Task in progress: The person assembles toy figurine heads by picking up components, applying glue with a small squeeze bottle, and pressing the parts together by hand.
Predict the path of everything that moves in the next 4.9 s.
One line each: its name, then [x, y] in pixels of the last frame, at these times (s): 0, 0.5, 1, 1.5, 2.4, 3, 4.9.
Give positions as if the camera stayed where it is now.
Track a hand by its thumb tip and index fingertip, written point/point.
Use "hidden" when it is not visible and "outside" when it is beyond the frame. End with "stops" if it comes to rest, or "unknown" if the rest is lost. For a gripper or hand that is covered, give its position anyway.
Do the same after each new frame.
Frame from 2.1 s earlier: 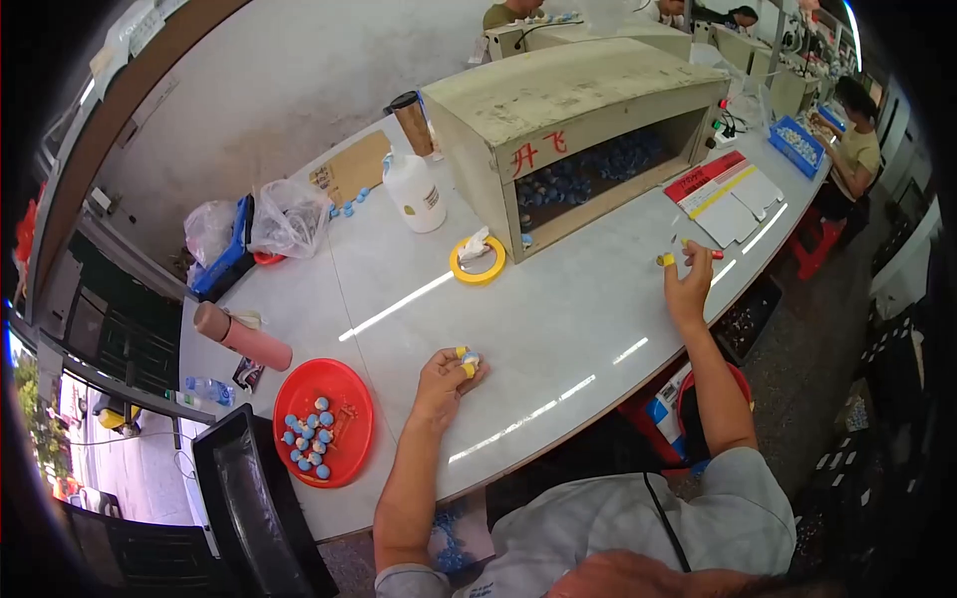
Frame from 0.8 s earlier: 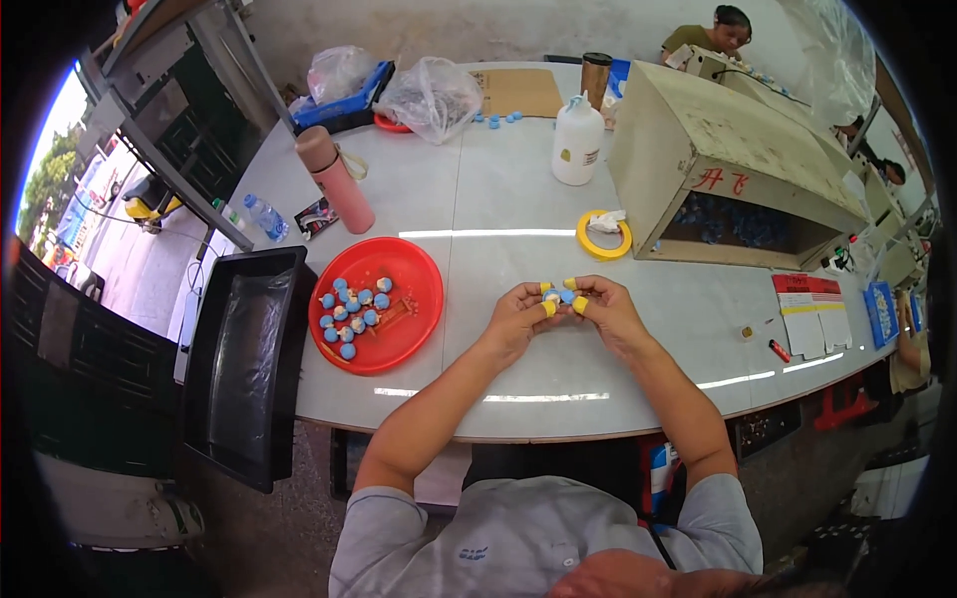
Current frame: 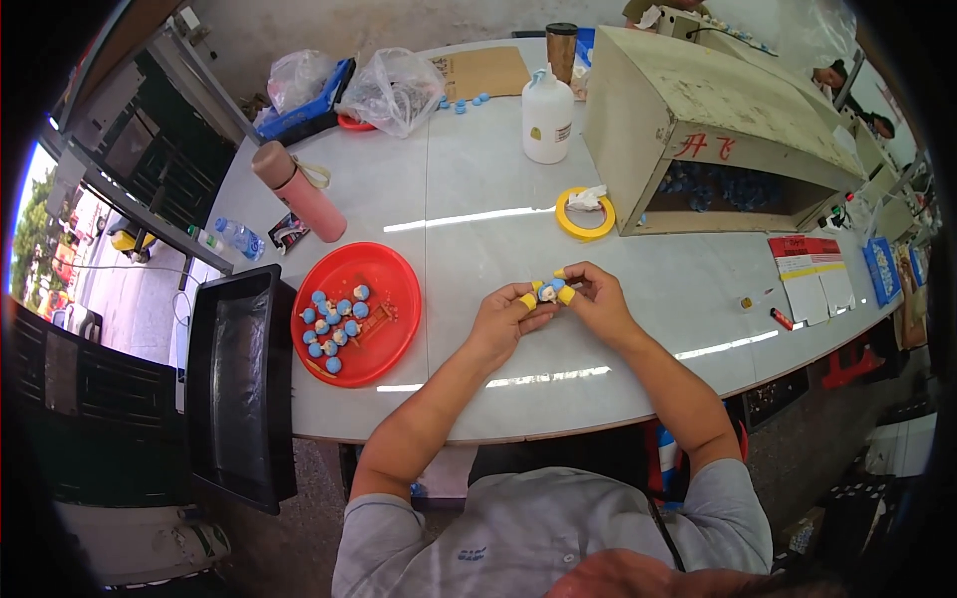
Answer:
right hand: [561, 291]/[560, 275] [559, 302]/[561, 282] [562, 303]/[562, 284] [567, 303]/[563, 287] [556, 302]/[558, 290] [548, 296]/[548, 303] [556, 294]/[550, 288]

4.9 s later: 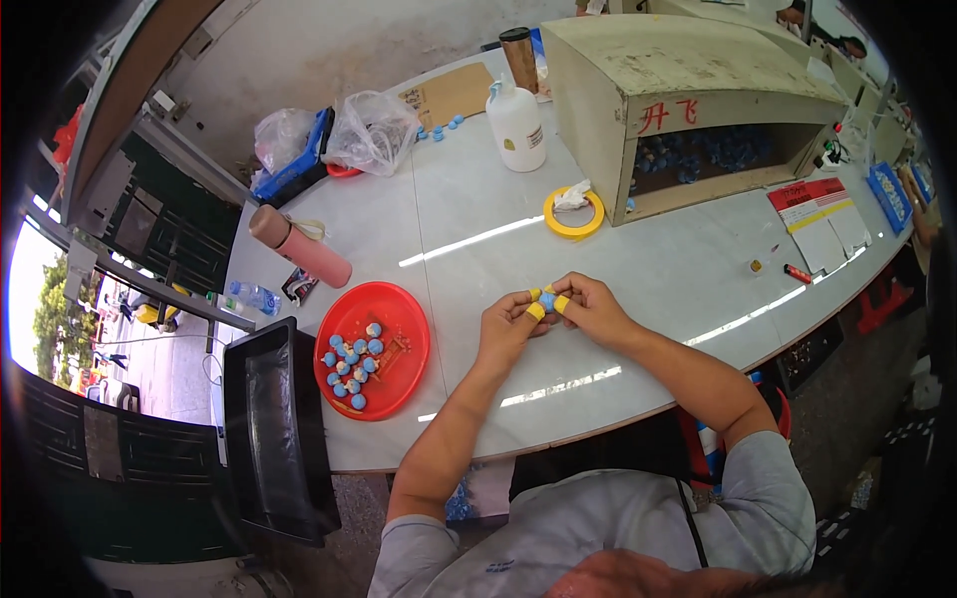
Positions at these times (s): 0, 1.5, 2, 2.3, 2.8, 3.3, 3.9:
blue and cream figurine head: [547, 303] [566, 311] [550, 312] stops
blue figurine hair piece: [547, 300] [568, 305] [549, 309] stops
left hand: [539, 302]/[540, 294] [560, 313]/[560, 306] [546, 315]/[545, 307] stops
right hand: [558, 298]/[552, 293] [575, 303]/[571, 301] [562, 311]/[556, 305] stops

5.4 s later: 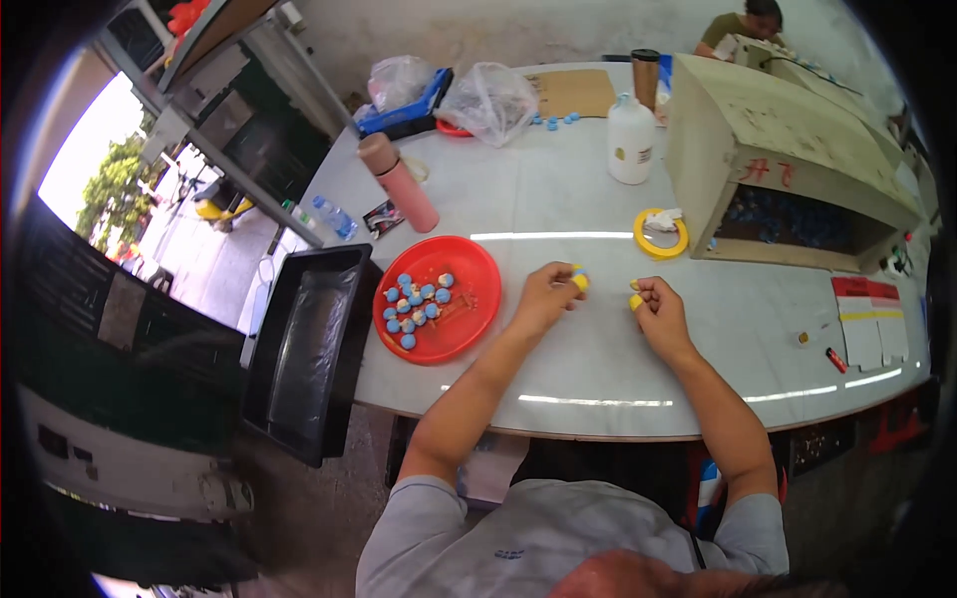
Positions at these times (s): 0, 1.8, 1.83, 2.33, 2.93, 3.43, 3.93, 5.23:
blue and cream figurine head: [580, 278] [411, 280] stops
blue and cream figurine head: hidden [641, 316] [638, 317] [608, 329] stops
small glue squeeze bottle: [810, 333] [810, 333] [810, 333] [810, 333] [654, 302] [648, 337] [642, 338] [641, 343]
left hand: [574, 278]/[572, 271] [631, 326]/[631, 302] [632, 328]/[632, 304] [608, 329]/[611, 319] [604, 329]/[609, 320] [611, 337]/[615, 329] [609, 335]/[613, 329] [604, 331]/[609, 324]
right hand: [633, 300]/[631, 288] [656, 304]/[650, 294] [652, 307]/[647, 297] [790, 338]/[817, 333] [649, 317]/[650, 293] [638, 341]/[642, 329] [634, 343]/[637, 330] [629, 348]/[636, 335]

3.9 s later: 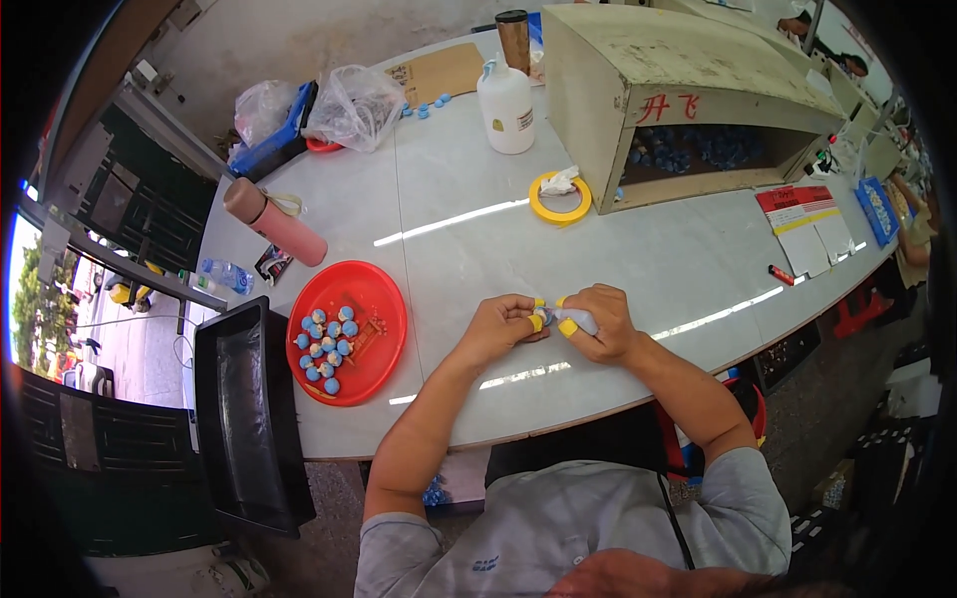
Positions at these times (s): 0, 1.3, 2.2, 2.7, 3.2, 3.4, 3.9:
blue and cream figurine head: [540, 315] [538, 312] [537, 311] [533, 304] [521, 305] [526, 305] [533, 307]
small glue squeeze bottle: [576, 318] [577, 323] [585, 320] [673, 261] [744, 261] stops
left hand: [541, 317]/[544, 308] [534, 314]/[538, 305] [531, 310]/[536, 302] [529, 305]/[530, 294] [525, 305]/[525, 294] [527, 304]/[528, 293] [533, 308]/[533, 295]
right hand: [569, 321]/[569, 308] [565, 328]/[569, 313] [573, 321]/[576, 309] [667, 267]/[674, 251] [738, 266]/[757, 256] [709, 247]/[712, 234] [655, 179]/[652, 157]

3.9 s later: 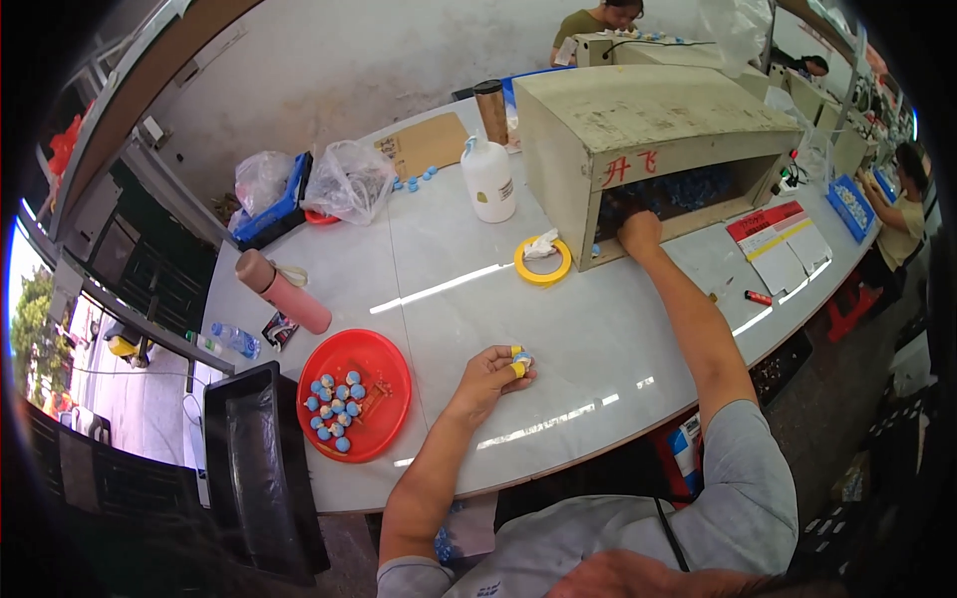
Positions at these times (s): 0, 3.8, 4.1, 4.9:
right hand: [626, 227]/[622, 207] [547, 351]/[533, 341] stops

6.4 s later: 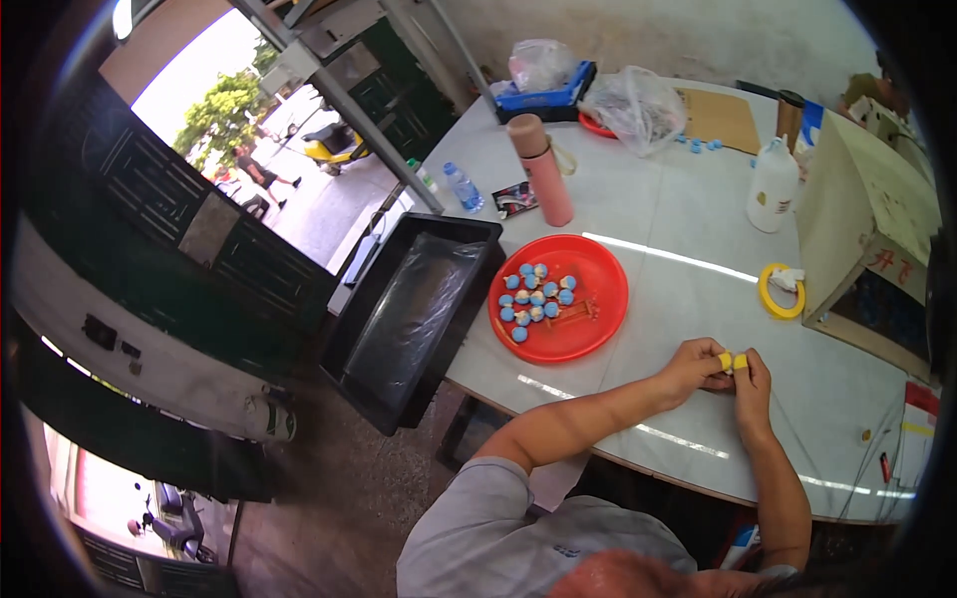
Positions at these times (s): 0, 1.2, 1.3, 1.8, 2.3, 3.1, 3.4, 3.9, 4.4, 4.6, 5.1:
blue and cream figurine head: [733, 366] [707, 348] [714, 342] [711, 356] [708, 363] stops
left hand: [725, 353]/[725, 357] [714, 349]/[714, 348] [712, 343]/[711, 337] [705, 357]/[710, 348] [703, 364]/[706, 359] stops
right hand: [735, 355]/[737, 371] [727, 349]/[723, 359] [733, 345]/[729, 348] [724, 359]/[720, 353] [720, 372]/[716, 363] stops

